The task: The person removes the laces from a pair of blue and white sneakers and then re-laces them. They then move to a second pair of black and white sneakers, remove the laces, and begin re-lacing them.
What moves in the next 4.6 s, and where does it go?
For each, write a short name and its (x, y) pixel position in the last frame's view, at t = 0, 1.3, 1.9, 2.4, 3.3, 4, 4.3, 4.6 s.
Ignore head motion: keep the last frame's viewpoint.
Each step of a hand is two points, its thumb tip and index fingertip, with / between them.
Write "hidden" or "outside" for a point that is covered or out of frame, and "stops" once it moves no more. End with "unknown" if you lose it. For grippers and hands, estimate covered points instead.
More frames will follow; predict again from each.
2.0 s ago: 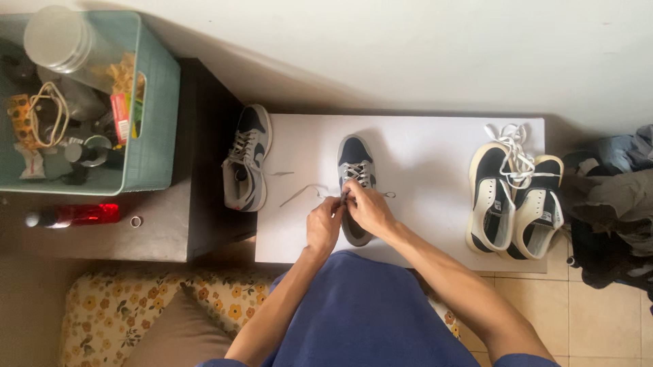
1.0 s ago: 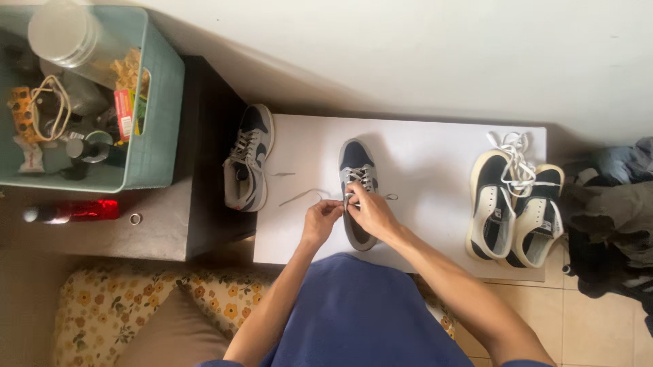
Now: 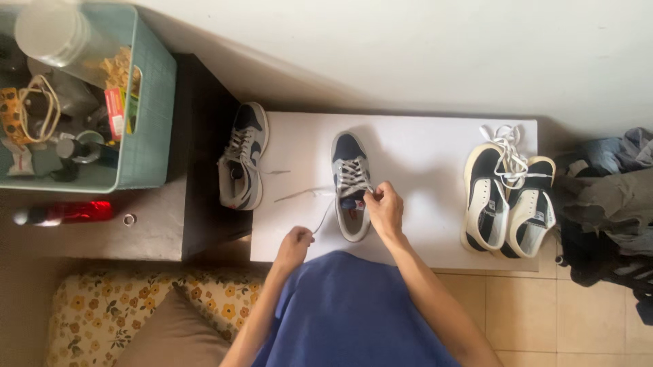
left hand: (308, 234)/(309, 233) (329, 122)/(337, 128) (360, 194)/(358, 192) (362, 193)/(359, 191) (363, 194)/(360, 193) (345, 203)/(330, 168) (341, 205)/(327, 179) (334, 205)/(328, 194)
right hand: (368, 193)/(378, 197) (365, 200)/(374, 193) (372, 199)/(374, 193) (373, 200)/(373, 194) (371, 202)/(372, 195) (374, 196)/(372, 197) (399, 206)/(394, 207) (412, 222)/(407, 224)

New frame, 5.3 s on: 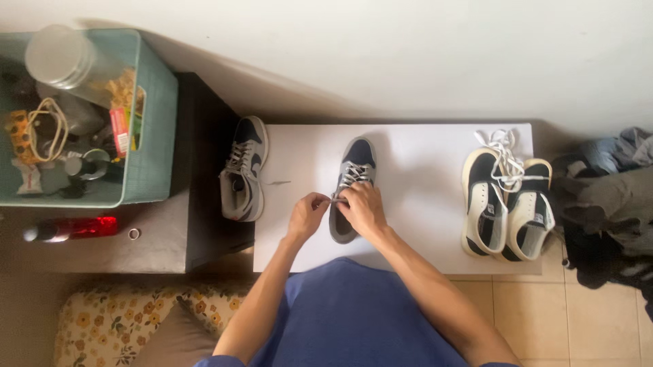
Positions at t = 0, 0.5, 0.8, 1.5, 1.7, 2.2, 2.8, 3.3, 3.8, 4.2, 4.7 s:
navy and grey sneaker: (353, 188) (351, 188) (346, 194) (346, 194) (346, 194) (345, 193) (288, 160) (280, 171) (274, 175) stops
grey shoelace: (352, 178) (348, 180) (350, 184) (345, 189) (345, 190) (344, 186) (287, 150) (281, 163) (272, 166) stops
black and white sneaker: (485, 203) (485, 203) (485, 203) (485, 203) (485, 203) (485, 203) (485, 203) (485, 203) (488, 209) (480, 196) (465, 186)
black and white sneaker: (529, 210) (529, 210) (529, 210) (529, 210) (529, 210) (529, 210) (529, 210) (529, 210) (533, 221) (517, 203) (494, 200)
white shoelace: (508, 167) (508, 167) (508, 167) (508, 167) (508, 167) (508, 167) (508, 167) (508, 167) (508, 167) (508, 167) (493, 158)
left hand: (326, 203)/(326, 200) (319, 207)/(320, 205) (316, 209)/(314, 200) (317, 206)/(314, 208) (312, 206)/(309, 206) (341, 216)/(344, 205) (276, 170)/(275, 165) (294, 193)/(291, 175) (464, 248)/(439, 219) (449, 230)/(431, 207) (423, 211)/(419, 189)
right hand: (338, 203)/(342, 197) (347, 185)/(350, 183) (374, 214)/(380, 196) (382, 214)/(384, 213) (387, 211)/(389, 210) (354, 224)/(366, 218) (304, 186)/(316, 160) (339, 211)/(344, 196) (505, 258)/(529, 255) (495, 237)/(506, 232) (469, 238)/(482, 224)

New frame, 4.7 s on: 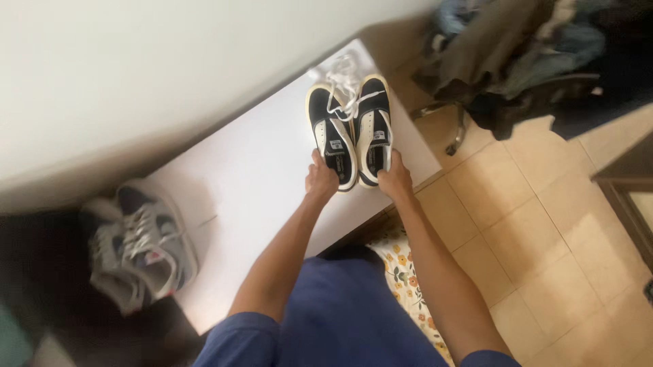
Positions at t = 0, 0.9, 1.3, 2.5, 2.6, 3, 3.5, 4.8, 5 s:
black and white sneaker: (332, 138) (227, 216) (233, 210) (230, 214) (231, 213) (234, 211) (242, 203) (184, 264) (184, 264)
black and white sneaker: (374, 131) (257, 195) (268, 187) (365, 152) (378, 147) stops
white shoelace: (345, 92) (220, 147) (223, 135) (233, 135) (233, 135) (233, 135) (235, 132) (247, 91) (276, 102)
white shoelace: (340, 70) (212, 130) (218, 133) stops
left hand: (328, 172)/(316, 151) (257, 240)/(236, 223) (264, 236)/(243, 221) (254, 238)/(232, 219) (254, 238)/(231, 218) (258, 238)/(234, 220) (269, 234)/(240, 216) (226, 161)/(243, 167) (156, 193)/(179, 196)
right hand: (385, 173)/(391, 151) (295, 220)/(298, 188) (304, 219)/(309, 187) (389, 178)/(392, 159) (401, 175)/(405, 155) (268, 159)/(268, 144) (241, 150)/(244, 144) outside outside

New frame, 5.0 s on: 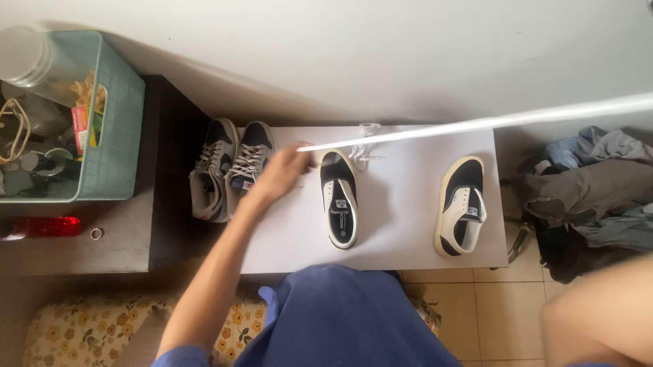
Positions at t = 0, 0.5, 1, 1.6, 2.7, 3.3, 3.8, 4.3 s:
white shoelace: (474, 124) (444, 184) (454, 173) (389, 194) (396, 186) stops
left hand: (306, 150)/(313, 161) (318, 171)/(319, 168) (426, 160)/(429, 157) (328, 193)/(329, 186) (337, 195)/(333, 184) stops
right hand: (623, 68)/(605, 54) (516, 148)/(506, 132) (515, 129)/(517, 124) (351, 185)/(350, 183) (345, 185)/(344, 184) stops

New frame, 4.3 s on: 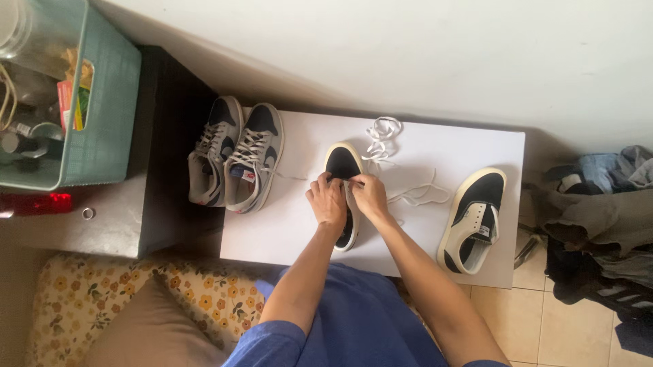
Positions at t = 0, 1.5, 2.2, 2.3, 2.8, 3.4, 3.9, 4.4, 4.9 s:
right hand: (353, 182)/(351, 180) (346, 187)/(343, 179) (343, 182)/(345, 180) (343, 181)/(345, 179) (345, 184)/(345, 182) (343, 187)/(343, 185) (342, 185)/(344, 187) stops

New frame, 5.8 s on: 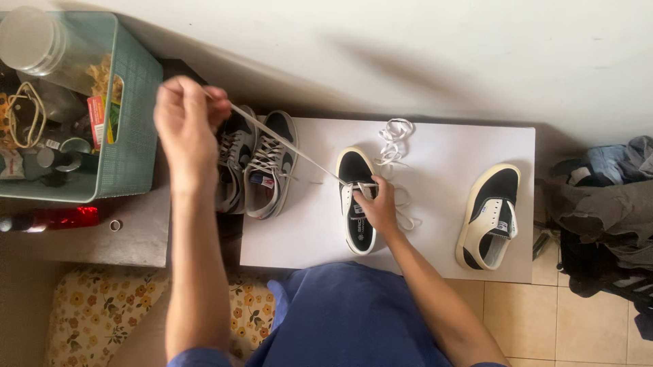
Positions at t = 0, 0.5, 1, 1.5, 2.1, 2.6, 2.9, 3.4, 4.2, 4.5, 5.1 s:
white shoelace: (316, 165) (341, 183) (338, 208) (355, 224) (353, 229) (346, 237) (353, 194) (361, 197) (366, 218) (366, 224) (364, 197)
left hand: (195, 83)/(206, 89) (207, 58)/(215, 63) outside outside outside outside outside outside outside outside outside
right hand: (357, 193)/(373, 176) (436, 151)/(447, 137) (546, 130)/(603, 75) (623, 41)/outside outside (513, 20)/outside (415, 46)/(445, 12) (430, 19)/(404, 29) outside outside outside

